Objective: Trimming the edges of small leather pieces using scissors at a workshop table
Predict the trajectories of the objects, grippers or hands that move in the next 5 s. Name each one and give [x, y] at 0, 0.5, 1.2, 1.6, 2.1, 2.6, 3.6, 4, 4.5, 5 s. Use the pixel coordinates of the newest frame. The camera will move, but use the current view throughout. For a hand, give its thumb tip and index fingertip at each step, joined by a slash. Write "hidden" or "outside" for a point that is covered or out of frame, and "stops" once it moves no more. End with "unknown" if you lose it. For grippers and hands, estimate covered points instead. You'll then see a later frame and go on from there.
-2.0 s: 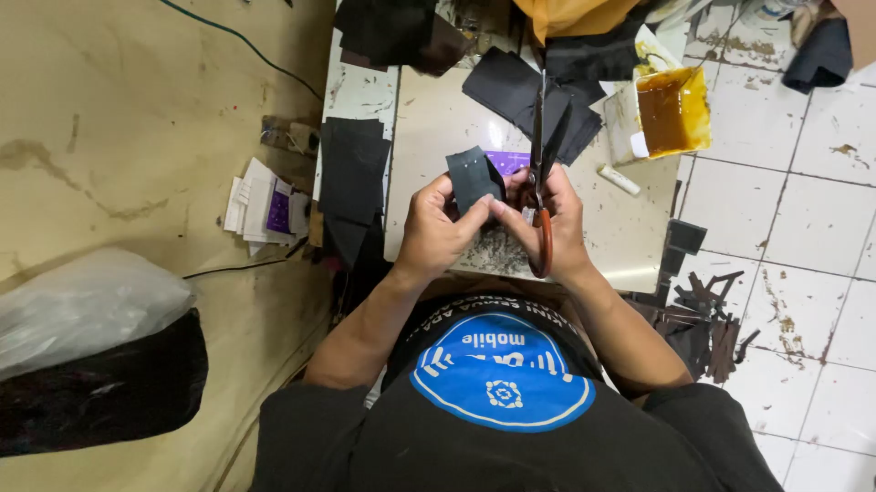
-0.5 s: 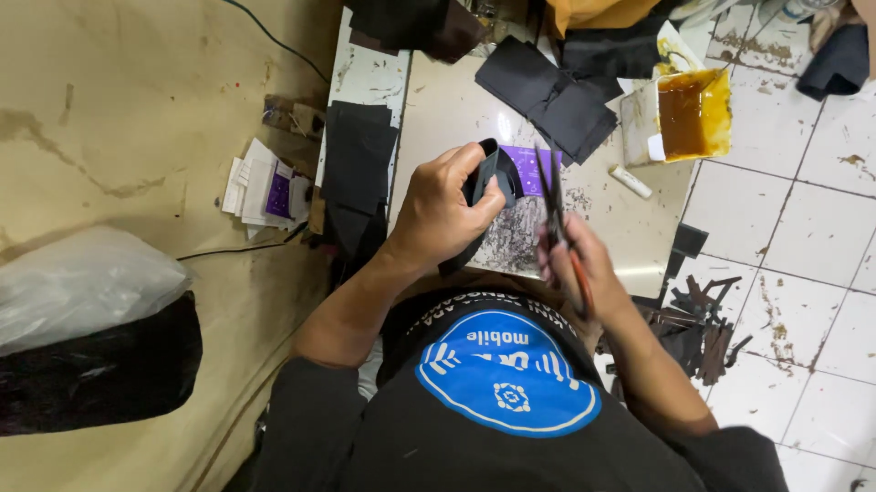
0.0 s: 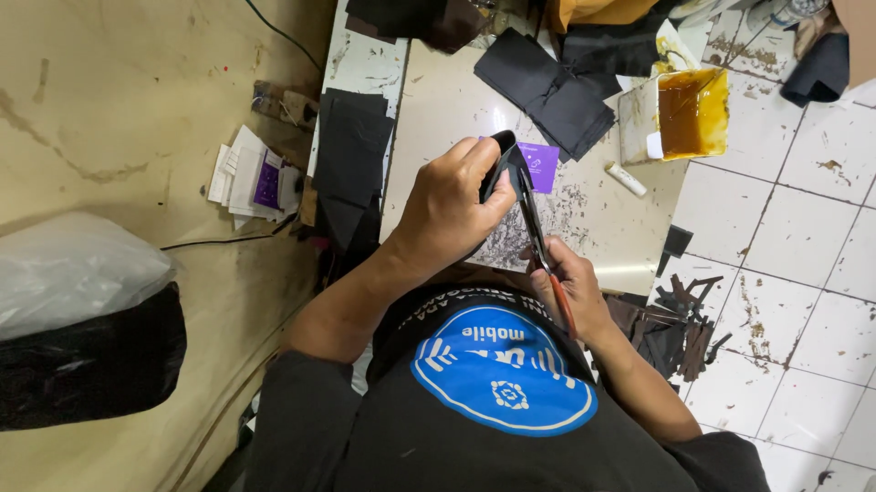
black leather wallet piece: [498, 175] [500, 176] [498, 176] [498, 180] [495, 182] [505, 187] [515, 198] [514, 198] [511, 198] [504, 194]
left hand: [499, 172]/[492, 175] [501, 171]/[493, 173] [499, 170]/[487, 174] [505, 173]/[487, 175] [504, 175]/[482, 179] [517, 182]/[497, 187] [523, 186]/[507, 197] [524, 187]/[507, 198] [522, 187]/[503, 197] [514, 185]/[502, 191]
right hand: [536, 264]/[525, 257] [539, 263]/[523, 259] [540, 265]/[528, 263] [546, 270]/[527, 268] [547, 270]/[532, 271] [556, 271]/[519, 266] [552, 268]/[514, 271] [556, 270]/[515, 270] [553, 267]/[511, 266] [564, 253]/[519, 247]

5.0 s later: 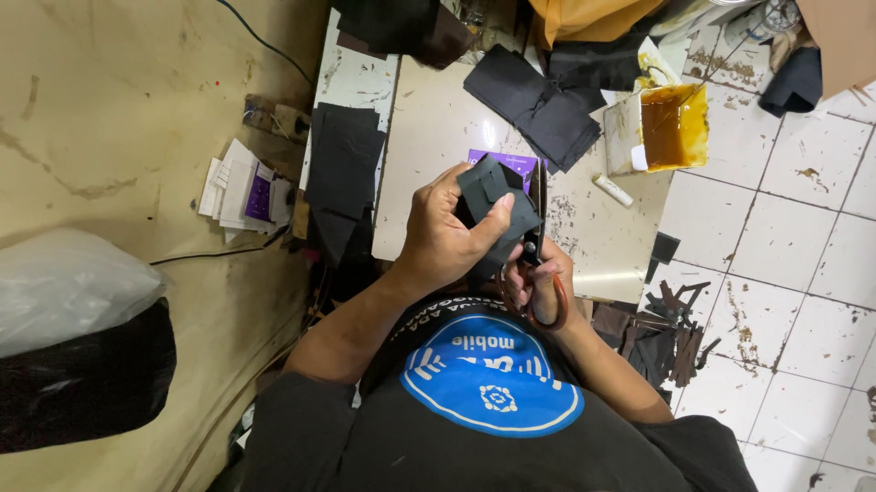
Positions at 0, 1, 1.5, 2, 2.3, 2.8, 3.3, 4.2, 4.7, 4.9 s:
orange-handled scissors: [532, 249] [529, 229] [531, 230] [533, 234] [534, 235] [534, 236] [540, 233] [542, 265] [572, 244] [566, 229]
black leather wallet piece: [495, 205] [323, 153] [351, 160] [357, 165] [344, 160] [345, 149] stops
left hand: [505, 196]/[494, 203] [324, 156]/[302, 121] [344, 172]/[307, 147] [354, 180]/[320, 166] [341, 168]/[305, 151] [366, 198]/[300, 146] [462, 253]/[458, 247] [512, 224]/[525, 176] [514, 287]/[528, 283] [506, 199]/[508, 195]
right hand: [556, 262]/[512, 256] [551, 234]/[512, 236] [552, 236]/[513, 238] [553, 240]/[515, 240] [553, 242]/[515, 242] [550, 244]/[516, 242] [558, 240]/[518, 240] [569, 265]/[524, 279] [604, 249]/[550, 253] [595, 236]/[545, 239]

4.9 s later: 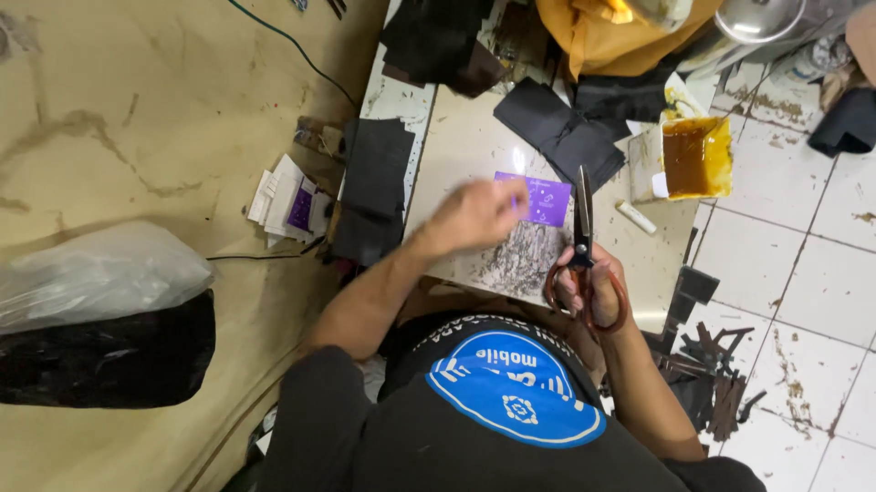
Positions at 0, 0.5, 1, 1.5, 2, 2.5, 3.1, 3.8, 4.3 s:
orange-handled scissors: [582, 250] [576, 242] [576, 239] [547, 230] [559, 230] [559, 227] [552, 227] [552, 232] [587, 227]
black leather wallet piece: hidden outside [469, 52] [510, 201] [501, 211] [498, 219] [497, 215] [500, 215] [447, 227]
left hand: [523, 217]/[526, 213] [470, 9]/outside [476, 85]/[454, 56] [517, 237]/[517, 202] [512, 231]/[518, 217] [518, 227]/[515, 216] [510, 214]/[504, 209] [507, 226]/[494, 175] [464, 226]/[458, 208]
right hand: [609, 257]/[562, 258] [591, 256]/[554, 251] [577, 251]/[554, 248] [509, 229]/[535, 204] [520, 227]/[539, 213] [518, 236]/[537, 217] [517, 232]/[534, 218] [518, 234]/[534, 219] [555, 231]/[566, 221]

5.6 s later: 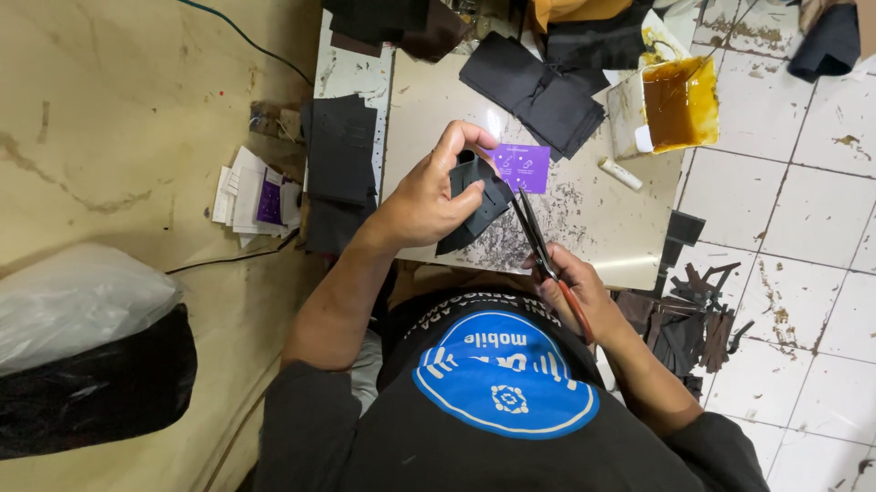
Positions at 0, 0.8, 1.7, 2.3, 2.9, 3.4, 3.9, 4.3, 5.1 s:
orange-handled scissors: [543, 262] [545, 196] [558, 174] [541, 247] [536, 243] [535, 244] [535, 245] stops
black leather wallet piece: [475, 202] [491, 209] [484, 193] [479, 165] [485, 167] [485, 168] [480, 168] [480, 172] [483, 188]
left hand: [481, 196]/[496, 150] [494, 203]/[507, 157] [505, 184]/[497, 184] [498, 161]/[474, 163] [503, 161]/[484, 165] [503, 161]/[482, 166] [499, 162]/[478, 167] [499, 167]/[478, 172] [509, 177]/[497, 182]
right hand: [542, 280]/[525, 268] [511, 203]/[525, 188] [522, 175]/[537, 162] [541, 264]/[519, 255] [533, 264]/[516, 258] [535, 264]/[520, 258] [534, 265]/[520, 261] [535, 264]/[517, 260] [540, 263]/[511, 259]

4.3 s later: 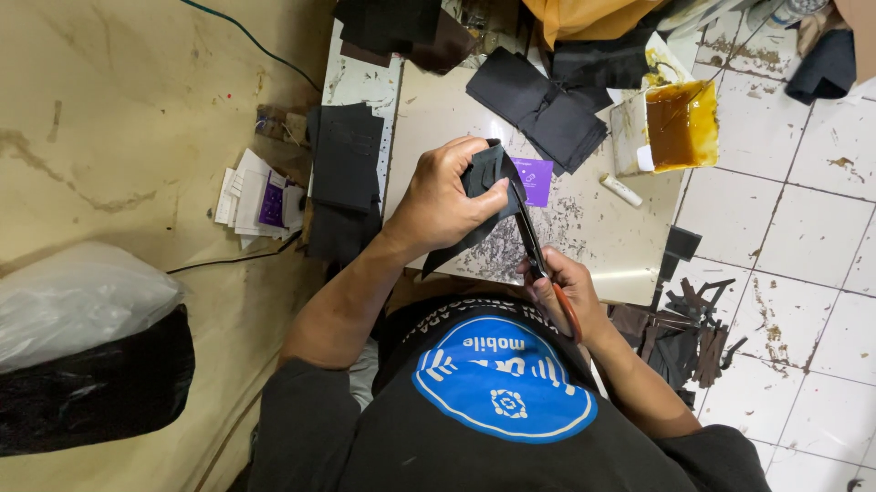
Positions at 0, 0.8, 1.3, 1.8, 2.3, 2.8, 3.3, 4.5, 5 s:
orange-handled scissors: [535, 257] [531, 261] [529, 262] [528, 259] [537, 252] [519, 246] [516, 243] [504, 263] [567, 262]
black leather wallet piece: [487, 186] [485, 205] [488, 217] [487, 217] [414, 218] [304, 236] [332, 160] [332, 169] [332, 169]
left hand: [505, 181]/[485, 185] [514, 191]/[502, 196] [508, 194]/[505, 200] [510, 196]/[505, 205] [458, 199]/[431, 147] [325, 230]/[313, 198] [321, 134]/[289, 103] [471, 246]/[452, 175] [511, 320]/[512, 300]
right hand: [536, 277]/[518, 271] [541, 276]/[512, 270] [539, 277]/[507, 270] [535, 272]/[511, 271] [544, 267]/[519, 259] [527, 254]/[504, 253] [522, 256]/[499, 254] [521, 266]/[489, 275] [599, 266]/[544, 272]

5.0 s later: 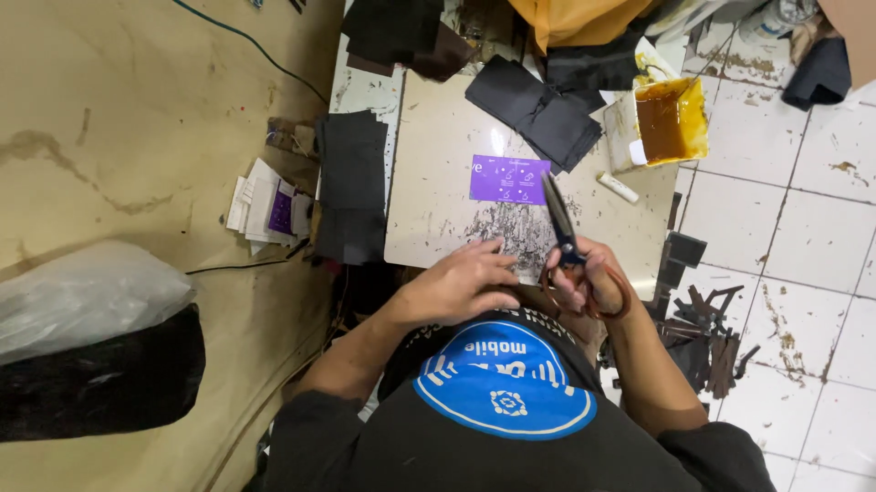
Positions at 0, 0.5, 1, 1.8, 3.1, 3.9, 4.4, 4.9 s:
orange-handled scissors: [569, 249] [561, 225] [557, 214] [549, 192] [560, 196] [548, 191] stops
black leather wallet piece: hidden outside outside [498, 209] [513, 215] [501, 216] stops
left hand: [516, 305]/[516, 288] [442, 47]/[426, 41] outside [503, 245]/[504, 221] [496, 144]/[484, 135] outside unknown
right hand: [601, 250]/[547, 261] [583, 237]/[539, 237] [574, 226]/[536, 228] [515, 208]/[524, 189] [528, 209]/[537, 193] [518, 212]/[524, 198] stops

